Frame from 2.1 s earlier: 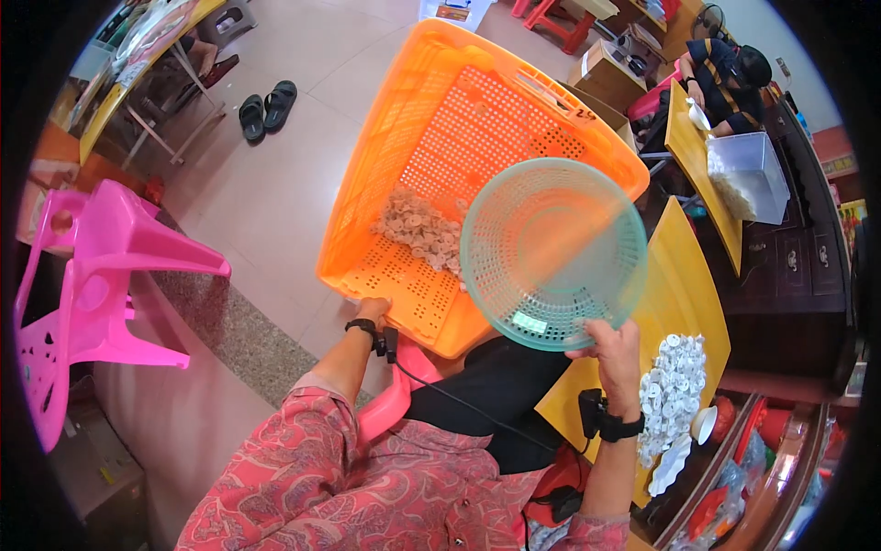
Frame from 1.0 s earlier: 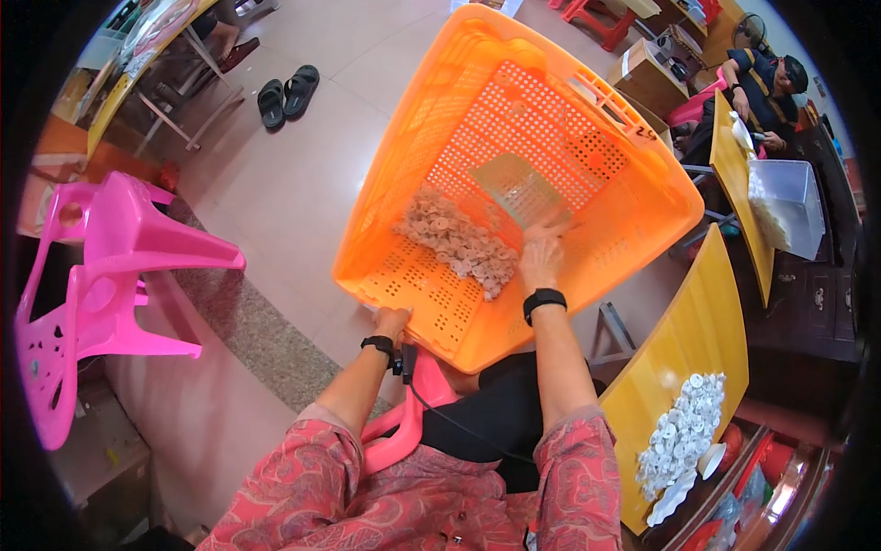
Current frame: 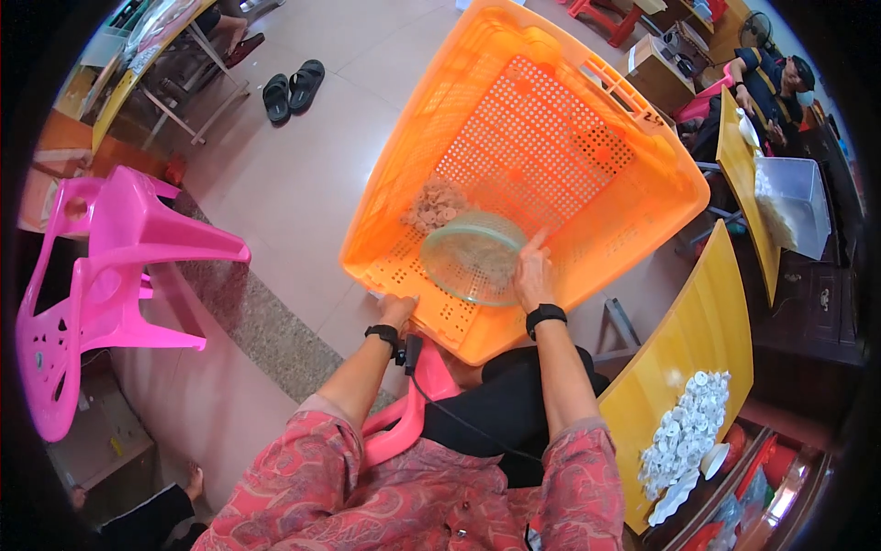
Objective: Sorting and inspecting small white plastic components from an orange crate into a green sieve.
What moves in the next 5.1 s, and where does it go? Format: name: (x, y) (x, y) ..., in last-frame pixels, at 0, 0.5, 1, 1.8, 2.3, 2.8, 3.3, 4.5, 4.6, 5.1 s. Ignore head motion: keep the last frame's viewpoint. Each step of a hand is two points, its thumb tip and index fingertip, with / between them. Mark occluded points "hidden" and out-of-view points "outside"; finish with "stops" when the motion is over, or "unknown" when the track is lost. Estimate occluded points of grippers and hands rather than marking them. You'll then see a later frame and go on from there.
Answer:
orange plastic crate: (515, 179) (520, 178) (522, 178) (519, 182) (527, 186) (522, 195) (527, 199) (497, 194) (495, 198) (479, 203)
green plastic sieve: (476, 259) (506, 228) (530, 216) (533, 231) (539, 237) (541, 240) (547, 239) (511, 241) (510, 238) (494, 253)
left hand: (417, 295)/(411, 297) (420, 295)/(412, 301) (419, 296)/(414, 299) (414, 289)/(409, 290) (417, 289)/(407, 288) (399, 224)/(358, 216) (402, 279)/(380, 253) (360, 208)/(353, 193) (363, 206)/(354, 189) (361, 213)/(354, 202)
right hand: (526, 261)/(548, 233) (527, 261)/(552, 232) (559, 236)/(572, 233) (595, 259)/(603, 260) (598, 264)/(604, 263) (601, 269)/(606, 265) (600, 267)/(609, 260) (577, 254)/(587, 248) (558, 245)/(572, 236) (514, 259)/(533, 235)

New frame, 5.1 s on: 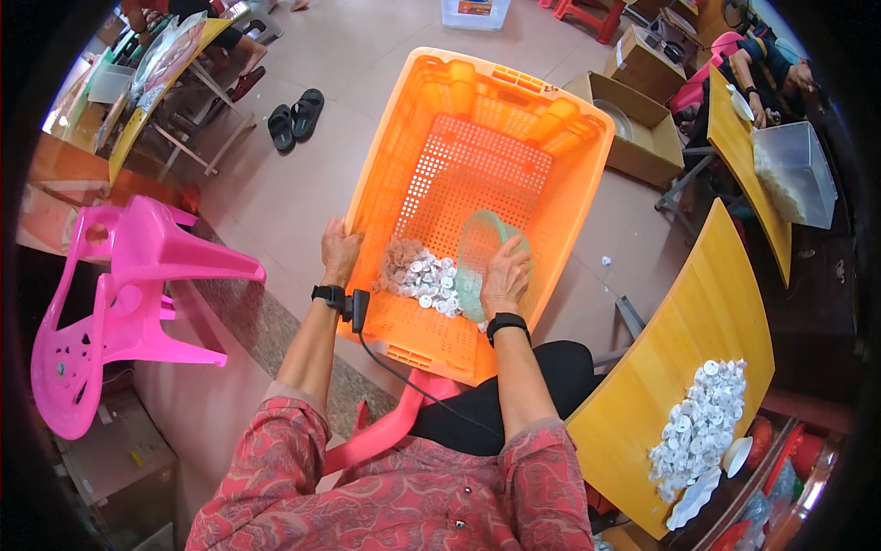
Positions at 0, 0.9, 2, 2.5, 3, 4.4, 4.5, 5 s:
orange plastic crate: (471, 214) (485, 225) (470, 209) (467, 211) (452, 219) (468, 233) (469, 231) (441, 227)
green plastic sieve: (487, 259) (464, 272) (445, 274) (460, 253) (507, 220) (735, 292) stops
left hand: (361, 231)/(354, 222) (443, 241)/(446, 222) (414, 220)/(414, 191) (410, 203)/(407, 183) (404, 192)/(406, 175) (376, 199)/(378, 174) (371, 205)/(373, 177) (342, 234)/(342, 220)
right hand: (508, 263)/(523, 237) (458, 294)/(479, 281) (454, 293)/(481, 284) (484, 281)/(493, 277) (535, 275)/(545, 268) (470, 364)/(467, 353) (471, 366)/(465, 358) (445, 356)/(443, 349)

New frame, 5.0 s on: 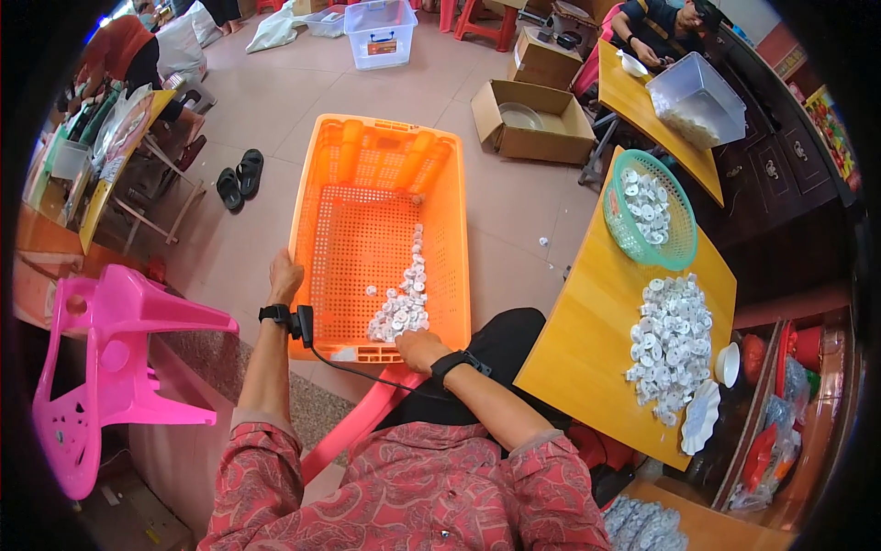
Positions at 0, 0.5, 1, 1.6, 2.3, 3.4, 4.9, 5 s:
orange plastic crate: (381, 237) (431, 229) (433, 229) (432, 228) (465, 206) (532, 251) stops
black cabled device: hidden (597, 479) (597, 479) (597, 479) (597, 479) (593, 475) (622, 478) (623, 479)
left hand: (300, 265)/(299, 253) (347, 241)/(341, 230) (403, 284)/(398, 289) (352, 291)/(321, 269) (383, 252)/(361, 237) (519, 297)/(516, 290) (572, 480)/(578, 472) (572, 483)/(579, 474)
right hand: (410, 352)/(408, 348) (432, 345)/(430, 337) (434, 348)/(437, 342) (454, 398)/(456, 384) (507, 450)/(518, 430) (559, 482)/(559, 491) (585, 490)/(590, 499) (587, 489)/(592, 498)

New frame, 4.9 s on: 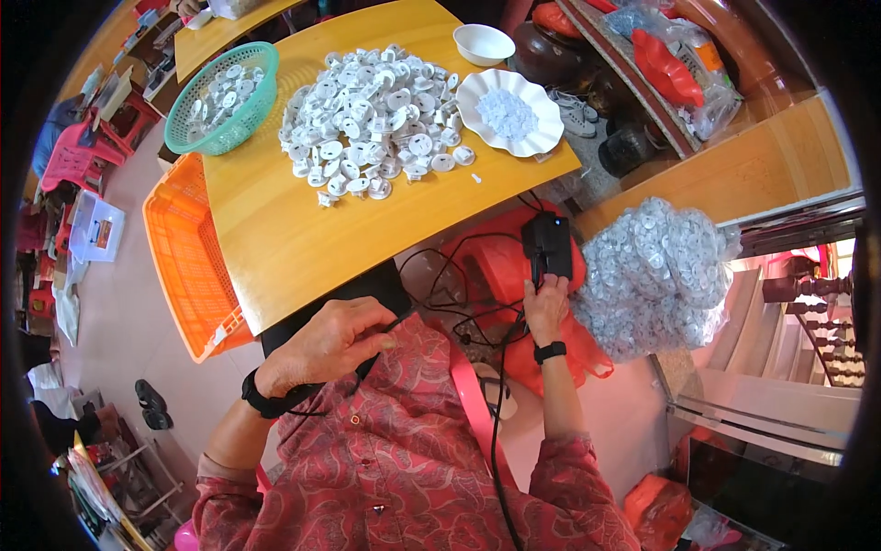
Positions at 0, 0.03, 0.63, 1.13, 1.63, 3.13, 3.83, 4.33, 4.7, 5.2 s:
left hand: (391, 343)/(390, 328) (392, 345)/(392, 330) (406, 406)/(419, 387) (399, 414)/(414, 399) (380, 422)/(403, 410) (376, 322)/(391, 296) (364, 322)/(380, 298) (367, 317)/(384, 291) (373, 311)/(390, 285) (367, 345)/(383, 295)
right hand: (529, 282)/(548, 282) (528, 281)/(547, 280) (450, 298)/(460, 290) (465, 304)/(469, 296) (472, 290)/(475, 274) (536, 330)/(532, 337) (508, 366)/(512, 361) (509, 340)/(508, 342) (547, 330)/(543, 335) (524, 339)/(528, 343)

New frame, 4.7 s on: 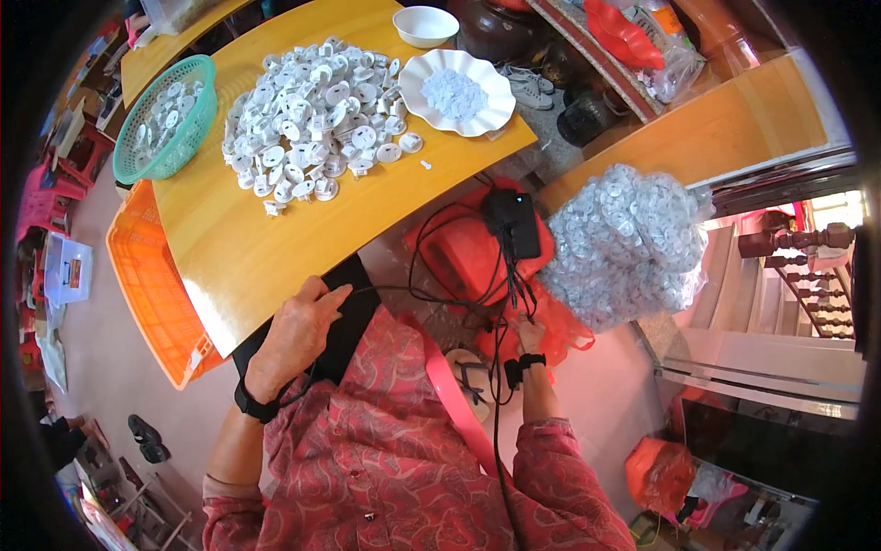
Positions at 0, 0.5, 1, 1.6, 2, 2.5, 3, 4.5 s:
red plastic bag: (551, 328) (551, 328) (529, 328) (536, 331) (535, 329) (535, 329) (538, 331) (544, 363)
left hand: (335, 318)/(348, 289) (336, 352)/(344, 300) (138, 312)/(147, 248) (143, 315)/(153, 292) (169, 304)/(176, 289) (181, 310)/(179, 298) (183, 305)/(180, 295) (183, 298)/(182, 289)
right hand: (520, 309)/(517, 315) (499, 321)/(504, 324) (522, 321)/(520, 320) (551, 326)/(548, 329) (508, 384)/(510, 388) (463, 381)/(464, 373) (479, 352)/(483, 344) (518, 344)/(541, 327)

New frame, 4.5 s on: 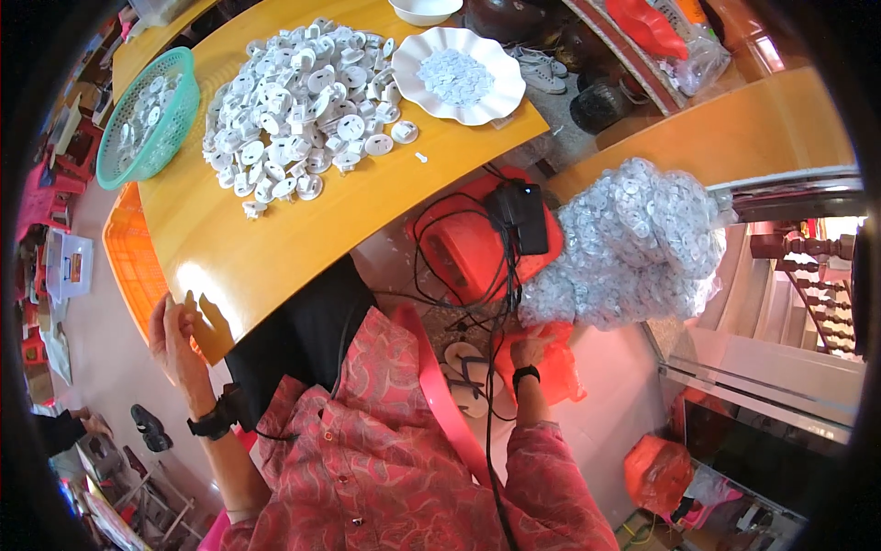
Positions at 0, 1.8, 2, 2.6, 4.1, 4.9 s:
green plastic sieve: (147, 118) (147, 118) (147, 118) (147, 118) (145, 161) (139, 227)
left hand: (170, 306)/(169, 296) (181, 292)/(173, 279) (187, 291)/(178, 277) (247, 288)/(224, 267) (169, 230)/(165, 204) (179, 292)/(175, 267)
right hand: (522, 339)/(547, 323) (521, 291)/(525, 286) (575, 274)/(575, 273) (460, 167)/(457, 142) (417, 187)/(412, 141) (396, 212)/(388, 163)

